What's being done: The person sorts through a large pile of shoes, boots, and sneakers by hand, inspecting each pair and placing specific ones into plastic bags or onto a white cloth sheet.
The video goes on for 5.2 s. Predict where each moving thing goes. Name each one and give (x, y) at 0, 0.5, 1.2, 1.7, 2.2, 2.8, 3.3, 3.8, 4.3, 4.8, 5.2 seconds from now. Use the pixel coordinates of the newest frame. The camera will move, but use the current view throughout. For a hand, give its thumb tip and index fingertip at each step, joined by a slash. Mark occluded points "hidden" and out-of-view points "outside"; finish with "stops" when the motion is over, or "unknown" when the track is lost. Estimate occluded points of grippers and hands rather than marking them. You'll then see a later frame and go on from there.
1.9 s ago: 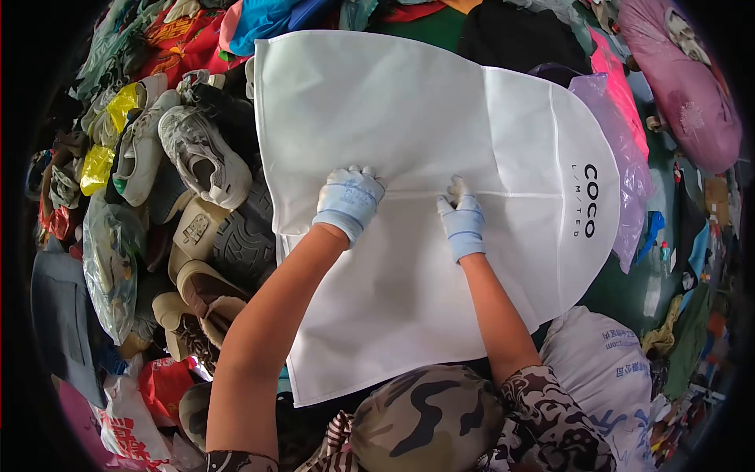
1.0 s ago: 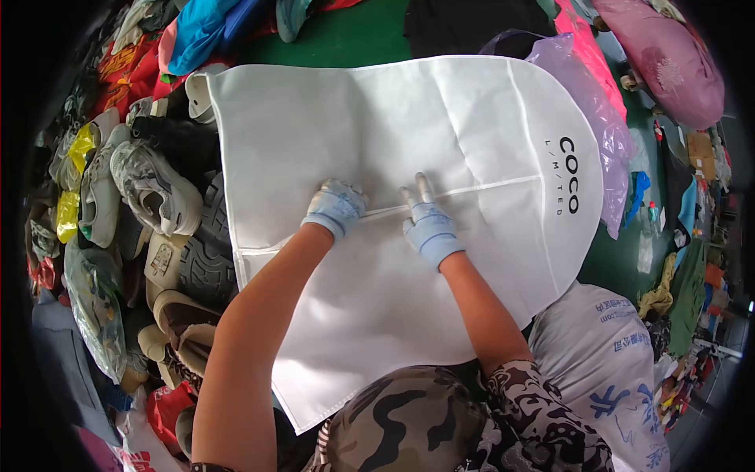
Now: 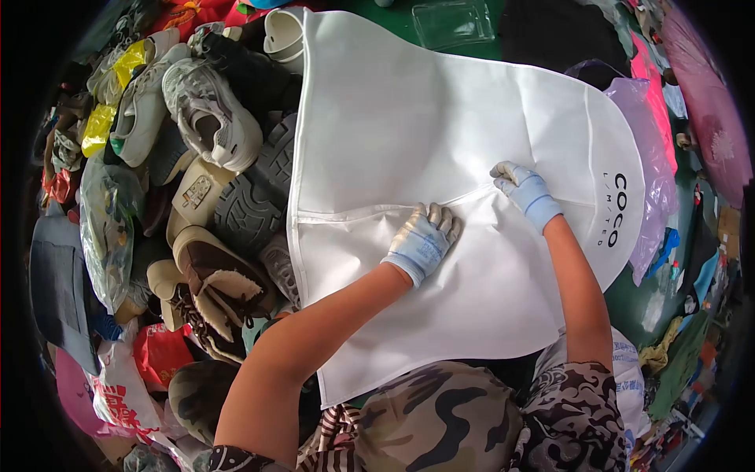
white COCO garment bag: (460, 206) (441, 217) (497, 204) (536, 190) (534, 175) (401, 156) (347, 166) (348, 188) (392, 171) (413, 172) (391, 194)
left hand: (440, 238)/(456, 218) (410, 251)/(414, 225) (360, 195)/(368, 177) (313, 162)/(330, 134) (259, 169)/(249, 106) (74, 151)/(68, 122) (484, 215)/(482, 210) (503, 216)/(495, 221) (403, 120)/(408, 99) (320, 106)/(338, 78) (389, 219)/(390, 212)
right hand: (496, 182)/(495, 174) (485, 203)/(500, 183) (587, 225)/(603, 215) (613, 231)/(629, 215) (591, 192)/(609, 187) (524, 201)/(525, 196) (510, 212)/(510, 214) (502, 239)/(500, 236) (603, 246)/(609, 244) (590, 242)/(588, 233) (467, 231)/(464, 217)

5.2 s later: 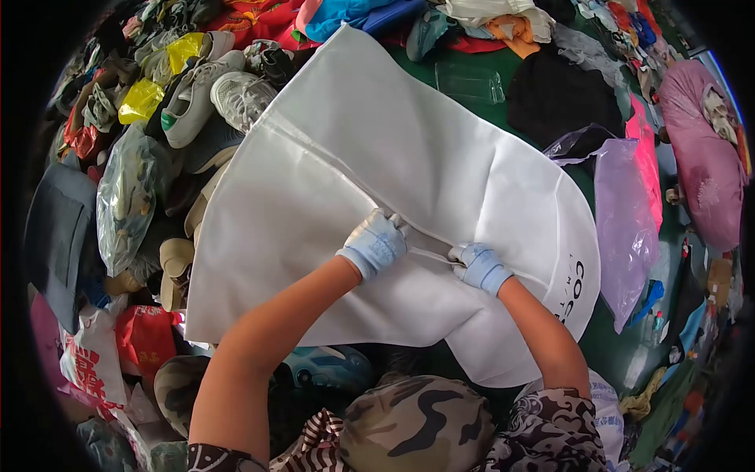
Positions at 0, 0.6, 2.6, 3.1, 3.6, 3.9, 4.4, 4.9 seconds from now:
white COCO garment bag: (395, 218) (433, 213) (623, 272) stops
brown fleece-lined boot: (183, 280) (183, 280) (124, 284) (291, 245) (346, 203) (363, 201) (371, 215) (379, 204)
brown fleece-lined boot: (233, 308) (233, 308) (261, 193) (458, 182) (414, 181) (398, 180) (416, 168) (454, 195)
left hand: (388, 244)/(390, 239) (541, 326)/(538, 319) (122, 315)/(122, 290) (254, 272)/(262, 253) (370, 256)/(354, 231) (407, 251)/(364, 221) (339, 266)/(345, 257) (384, 220)/(356, 216)
right hand: (455, 267)/(454, 255) (569, 280)/(564, 270) (287, 167)/(300, 129) (515, 218)/(493, 189) (436, 233)/(454, 218) (399, 247)/(432, 179) (428, 203)/(437, 187) (439, 231)/(468, 192)

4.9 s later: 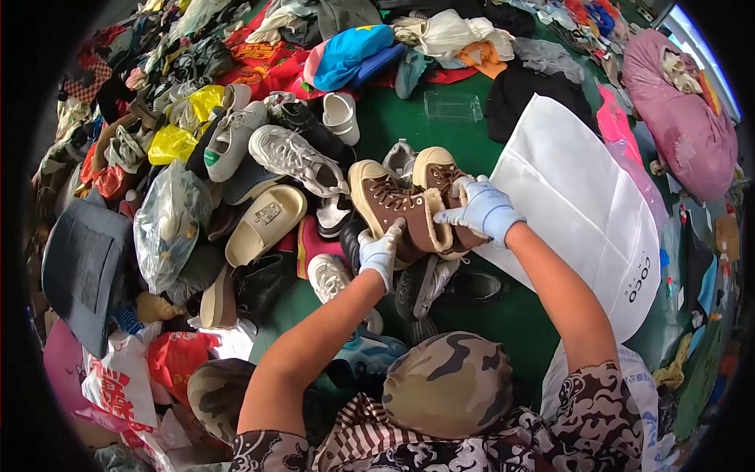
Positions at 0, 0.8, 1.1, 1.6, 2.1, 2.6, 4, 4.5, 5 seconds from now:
brown fleece-lined boot: (395, 212) (495, 210) (542, 286) (521, 319) (523, 314) (525, 304) (507, 283) (508, 274) (504, 282)
brown fleece-lined boot: (451, 195) (529, 191) (583, 276) (561, 318) stops
left hand: (401, 221)/(378, 225) (393, 201)/(392, 195) (443, 243)/(444, 236) (495, 301)/(505, 290) (517, 346)/(517, 326) (516, 339)/(529, 309) (522, 317)/(518, 316) (496, 239)/(480, 213) (501, 239)/(489, 230)
right hand: (442, 219)/(460, 190) (538, 223)/(537, 215) (573, 320)/(580, 322) (524, 358)/(529, 357) (529, 363)/(531, 353) (529, 340)/(532, 330) (507, 321)/(508, 303) (516, 307)/(512, 293) (501, 306)/(504, 283)

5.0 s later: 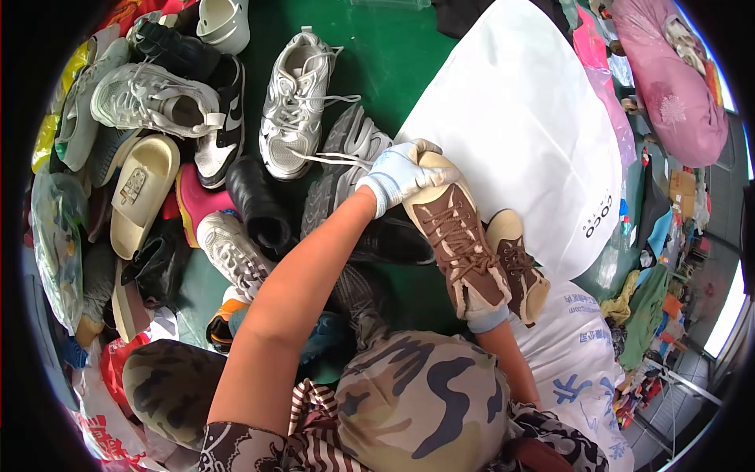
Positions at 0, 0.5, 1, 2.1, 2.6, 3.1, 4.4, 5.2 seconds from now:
brown fleece-lined boot: (457, 236) (510, 248) (514, 199) (440, 167) (435, 159) (360, 146) (390, 9) (377, 26)
left hand: (456, 179)/(435, 157) (428, 172)/(401, 148) (470, 204)/(453, 156) (385, 247)/(364, 161) (371, 224)/(352, 149) (217, 158)/(269, 115) (205, 167)/(222, 166) (217, 164)/(228, 162)
right hand: (452, 264)/(456, 234) (511, 264)/(518, 250) (482, 228)/(499, 195) (380, 179)/(374, 160) (372, 193)/(385, 152) (374, 210)/(370, 176) outside (522, 312)/(540, 291)

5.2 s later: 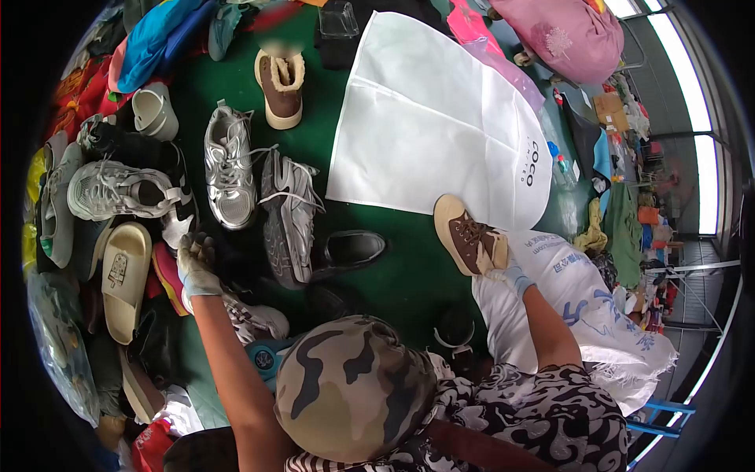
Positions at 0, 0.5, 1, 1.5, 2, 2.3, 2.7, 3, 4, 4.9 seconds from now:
white COCO garment bag: (436, 130) (436, 130) (436, 130) (418, 93) (449, 121) (441, 134) stops
brown fleece-lined boot: (470, 238) (454, 169) (317, 74) stops
silver running sneaker: (230, 165) (230, 165) (230, 165) (230, 165) (230, 165) (230, 165) (230, 165) (230, 165) (318, 170) (384, 206)
silver running sneaker: (289, 218) (289, 218) (289, 218) (289, 218) (289, 218) (276, 204) (285, 214) (340, 218) (324, 227) (362, 265)
left hand: (182, 236)/(190, 233) (185, 240)/(191, 236) (185, 247)/(189, 241) (187, 254)/(192, 248) (343, 237)/(333, 204) (275, 247)/(250, 207) (263, 252)/(245, 207) (285, 205)/(273, 183) (287, 186)/(281, 166) (264, 254)/(262, 236)
right hand: (487, 269)/(497, 247) (489, 163)/(485, 164) (366, 90)/(375, 89) (359, 163)/(361, 155) (445, 229)/(444, 224) (389, 242)/(390, 217) (371, 231)/(363, 230) (411, 237)/(402, 229) (366, 213)/(362, 194) (410, 243)/(410, 235)

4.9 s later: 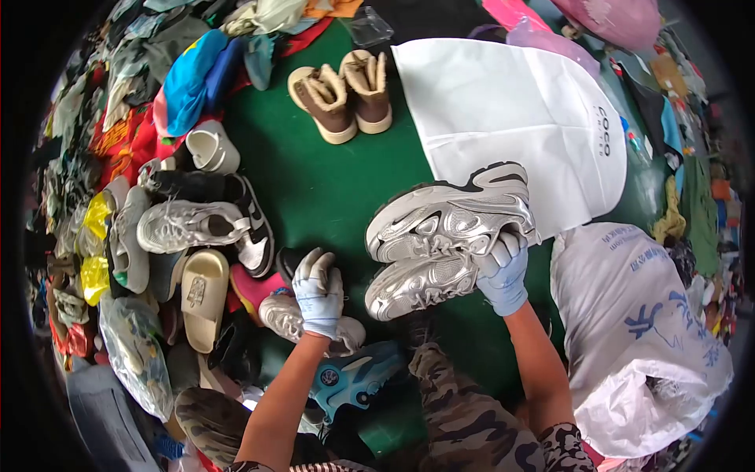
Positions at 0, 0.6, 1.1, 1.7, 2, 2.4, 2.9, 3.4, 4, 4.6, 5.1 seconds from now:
white COCO garment bag: (513, 124) (513, 124) (513, 124) (512, 139) (471, 183) (450, 195) (443, 210) (412, 205) (408, 196) (439, 207) (450, 178)
silver running sneaker: (448, 218) (524, 259) (547, 312) (512, 334) (511, 334) (515, 339) (594, 359) (461, 244) (488, 261) (494, 257) (507, 217)
silver running sneaker: (425, 283) (574, 284) (522, 305) (477, 336) (475, 338) (479, 348) (566, 390) (449, 274) (451, 294) (461, 285) (494, 243)
dark gray low-cut shoe: (411, 263) (414, 263) (360, 233) (333, 227) hidden hidden hidden hidden hidden hidden hidden
left hand: (335, 272)/(331, 256) (466, 271)/(471, 240) (367, 212)/(375, 201) (429, 238)/(431, 234) (293, 291)/(295, 288) (441, 254)/(458, 212) (436, 276)/(441, 272) (428, 301)/(426, 295) (406, 201)/(402, 194) (471, 153)/(461, 148) (527, 192)/(514, 197)
right hand: (476, 255)/(474, 248) (555, 295)/(541, 272) (547, 331)/(533, 319) (497, 360)/(514, 346) (494, 358)/(515, 346) (495, 355)/(519, 341) (525, 329)/(538, 310) (504, 252)/(493, 233) (491, 301)/(495, 265) (493, 284)/(502, 263) (533, 203)/(533, 202)

